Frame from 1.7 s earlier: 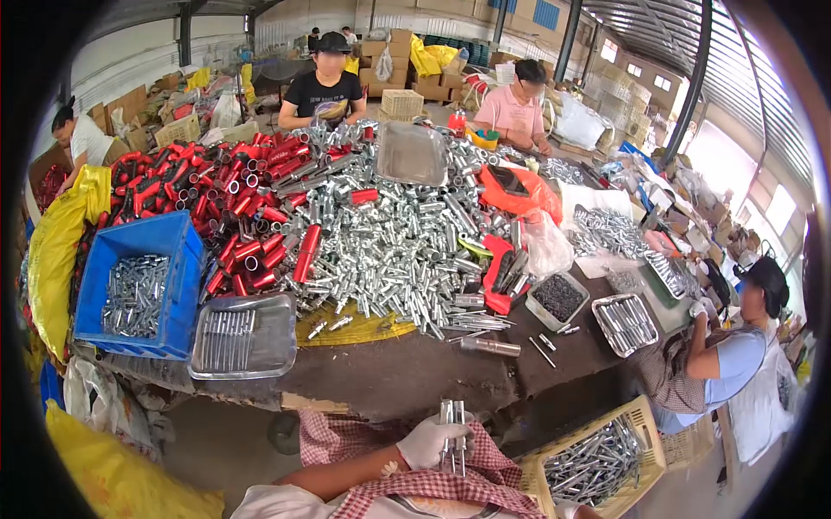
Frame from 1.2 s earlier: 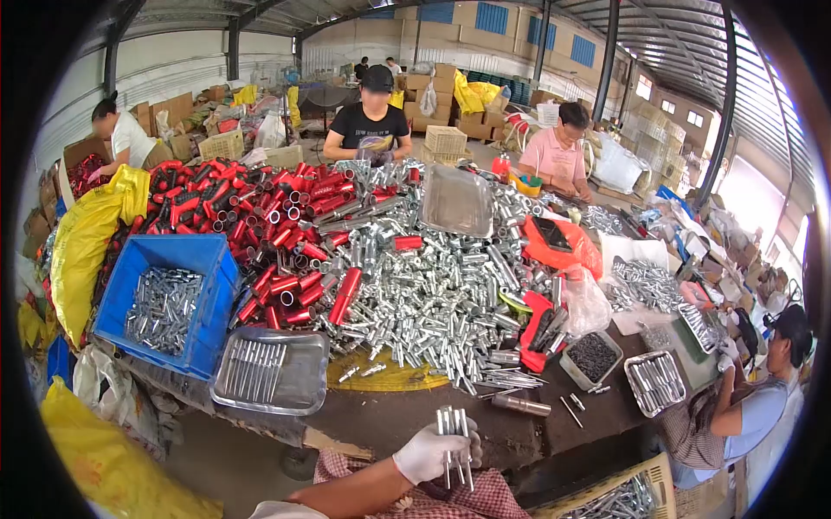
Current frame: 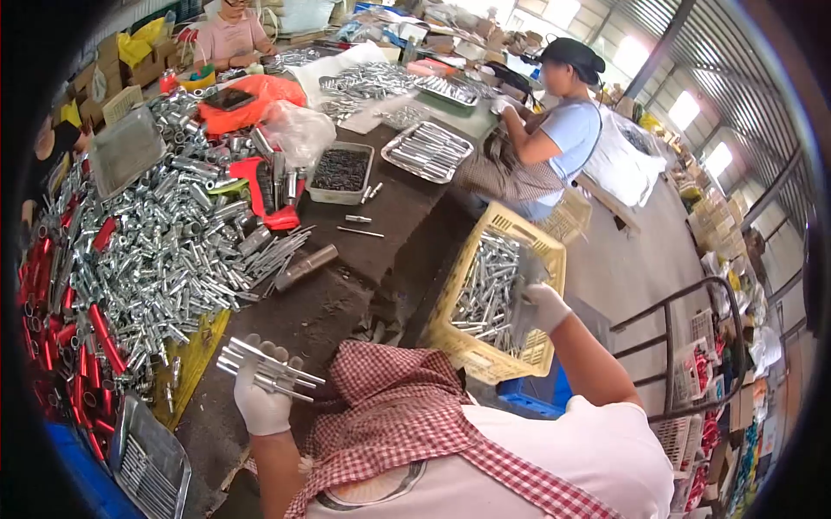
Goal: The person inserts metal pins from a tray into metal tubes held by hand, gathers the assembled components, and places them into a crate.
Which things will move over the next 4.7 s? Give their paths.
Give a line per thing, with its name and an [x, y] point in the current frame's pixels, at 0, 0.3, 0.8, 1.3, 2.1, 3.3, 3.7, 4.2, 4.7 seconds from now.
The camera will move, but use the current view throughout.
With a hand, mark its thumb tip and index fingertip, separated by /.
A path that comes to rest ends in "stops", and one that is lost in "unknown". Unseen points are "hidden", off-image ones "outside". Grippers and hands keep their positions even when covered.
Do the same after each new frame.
small bunch of silver metal tubes: [270, 368] [266, 385] [309, 449] [306, 451] [322, 471] [246, 435] [205, 446] [197, 443] [209, 421]
bunch of silver metal tubes: [525, 296] [385, 288] [276, 376] [293, 385] [281, 405] [269, 334] [280, 363] [273, 417] [321, 470]
left hand: [247, 353]/[254, 338] [259, 371]/[252, 358] [305, 439]/[287, 416] [318, 437]/[316, 420] [337, 459]/[327, 443] [267, 421]/[232, 412] [205, 431]/[171, 426] [196, 428]/[171, 402] [202, 400]/[198, 394]
right hand: [523, 293]/[516, 288] [396, 294]/[364, 270] [291, 387]/[254, 380] [309, 375]/[272, 385] [304, 390]/[271, 408] [274, 351]/[250, 325] [285, 384]/[261, 370] [317, 443]/[259, 426] [345, 456]/[303, 460]

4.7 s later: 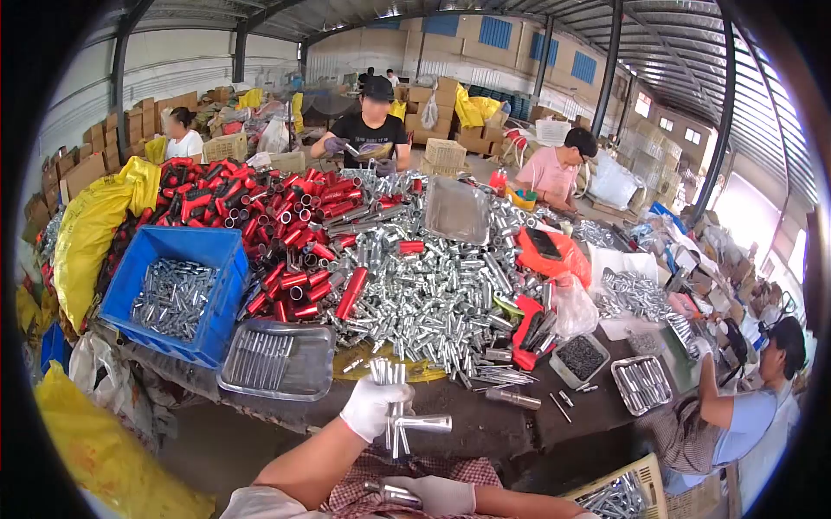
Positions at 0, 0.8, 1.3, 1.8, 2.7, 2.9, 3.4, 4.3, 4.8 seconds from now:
small bunch of silver metal tubes: [392, 405] [399, 406] [420, 410] [407, 390] hidden hidden hidden hidden hidden
bunch of silver metal tubes: [393, 493] [493, 380] [478, 375] [465, 365] [410, 381] [403, 384] [407, 399] [397, 389] [403, 399]
left hand: [405, 394]/[406, 389] [407, 382]/[408, 385] [430, 393]/[430, 393] [423, 384]/[416, 375] [431, 407]/[393, 340] [420, 413]/[394, 345] [420, 410]/[426, 382] [417, 411]/[377, 352] [418, 409]/[411, 367]
right hand: [418, 503]/[392, 479] [493, 395]/[496, 371] [479, 387]/[483, 373] [451, 382]/[462, 358] [395, 409]/[415, 374] [391, 413]/[414, 375] [383, 416]/[396, 387] [384, 418]/[403, 383] [383, 418]/[404, 379]

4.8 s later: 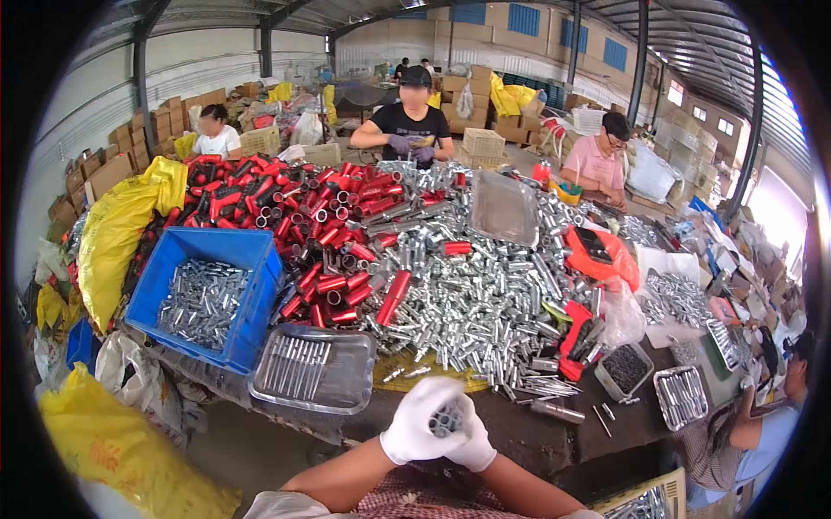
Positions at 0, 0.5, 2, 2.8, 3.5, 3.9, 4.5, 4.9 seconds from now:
bunch of silver metal tubes: [447, 418] [460, 420] [448, 404] [447, 404] [471, 422] [457, 413] [443, 414] [445, 412]
silver metal pin: hidden hidden hidden hidden [319, 373] [319, 373] [335, 366] [350, 361]
left hand: [463, 431]/[459, 389] [477, 418]/[485, 393] [468, 415]/[458, 377] [467, 436]/[423, 378] [472, 425]/[478, 386] [402, 407]/[407, 358] [329, 351]/[328, 352] [342, 360]/[332, 343]
right hand: [424, 435]/[448, 393] [432, 427]/[438, 402] [427, 425]/[451, 392] [433, 429]/[456, 389] [437, 437]/[445, 397] [428, 442]/[436, 412] stops

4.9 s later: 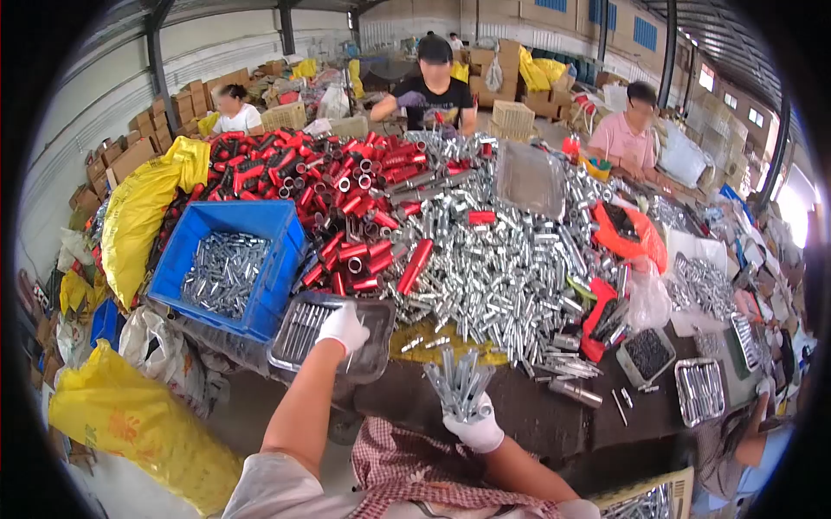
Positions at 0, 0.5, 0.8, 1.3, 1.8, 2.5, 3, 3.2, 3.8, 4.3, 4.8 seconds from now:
bunch of silver metal tubes: [460, 385] [460, 392] [463, 391] [453, 400] [455, 402] [466, 396] [479, 392] [476, 393] [470, 388] [459, 400] [455, 406]
silver metal pin: [362, 327] [385, 316] [400, 330] [434, 364] [432, 373] [440, 374] hidden hidden hidden hidden hidden
silver metal pin: hidden hidden hidden [333, 338] [333, 338] [333, 338] [333, 338] [339, 335] [363, 323] [396, 305] [443, 340]
left hand: [361, 328]/[351, 311] [378, 311]/[358, 262] [394, 332]/[373, 284] [431, 368]/[413, 328] [429, 376]/[415, 336] [446, 389]/[447, 363] [438, 374]/[445, 352] [338, 308]/[337, 294] [348, 322]/[343, 320] [391, 299]/[374, 250] [443, 344]/[437, 308]
right hand: [446, 417]/[447, 383] [459, 397]/[442, 384] [476, 386]/[456, 369] [445, 412]/[451, 377] [474, 382]/[448, 373] [477, 387]/[454, 373] [471, 390]/[462, 385] [455, 405]/[458, 396] [448, 413]/[456, 388] [474, 380]/[461, 371] [473, 384]/[458, 379]

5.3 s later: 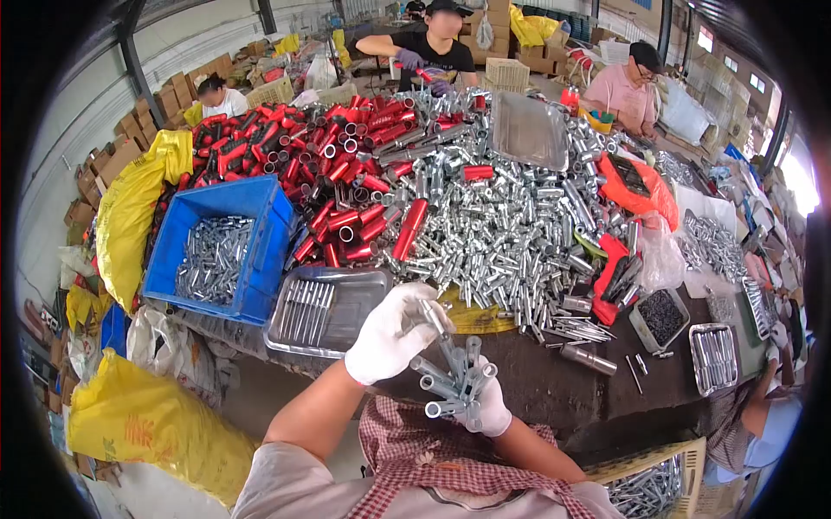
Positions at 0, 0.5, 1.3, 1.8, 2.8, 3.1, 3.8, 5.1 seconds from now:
bunch of silver metal tubes: [456, 378] [454, 380] [452, 384] [461, 392] [470, 378] [472, 368] [464, 368] [471, 381]
silver metal pin: [322, 315] [322, 315] [322, 315] [322, 315] [322, 315] hidden hidden [448, 324]
left hand: [434, 331]/[434, 295] [433, 333]/[431, 296] [431, 332]/[426, 295] [424, 332]/[419, 294] [409, 318]/[414, 298] [328, 289]/[318, 284] [347, 299]/[342, 293] [452, 339]/[455, 304]
right hand: [475, 353]/[453, 345] [476, 354]/[445, 348] [461, 389]/[446, 358] [478, 359]/[463, 363] [467, 388]/[463, 357] [449, 397]/[441, 370] [447, 394]/[452, 358] [479, 352]/[456, 353]

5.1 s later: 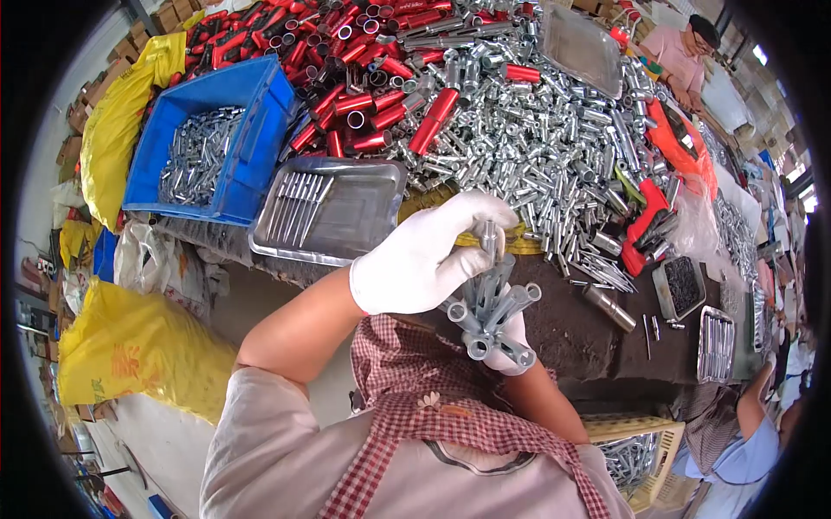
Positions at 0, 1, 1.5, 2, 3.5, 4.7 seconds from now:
bunch of silver metal tubes: [491, 311] [493, 312] [488, 304] [481, 304] [473, 314] [476, 315]
silver metal pin: [316, 210] [316, 210] [329, 181] [343, 155] [509, 233] [507, 239]
left hand: [492, 261]/[502, 215] [482, 269]/[498, 243] [327, 186]/[319, 186] [354, 181]/[351, 158] [513, 252]/[520, 214] [506, 256]/[520, 215]
right hand: [504, 277]/[478, 275] [497, 301]/[467, 283] [498, 312]/[477, 270] [501, 281]/[480, 256] [491, 280]/[458, 272] [493, 282]/[461, 280]

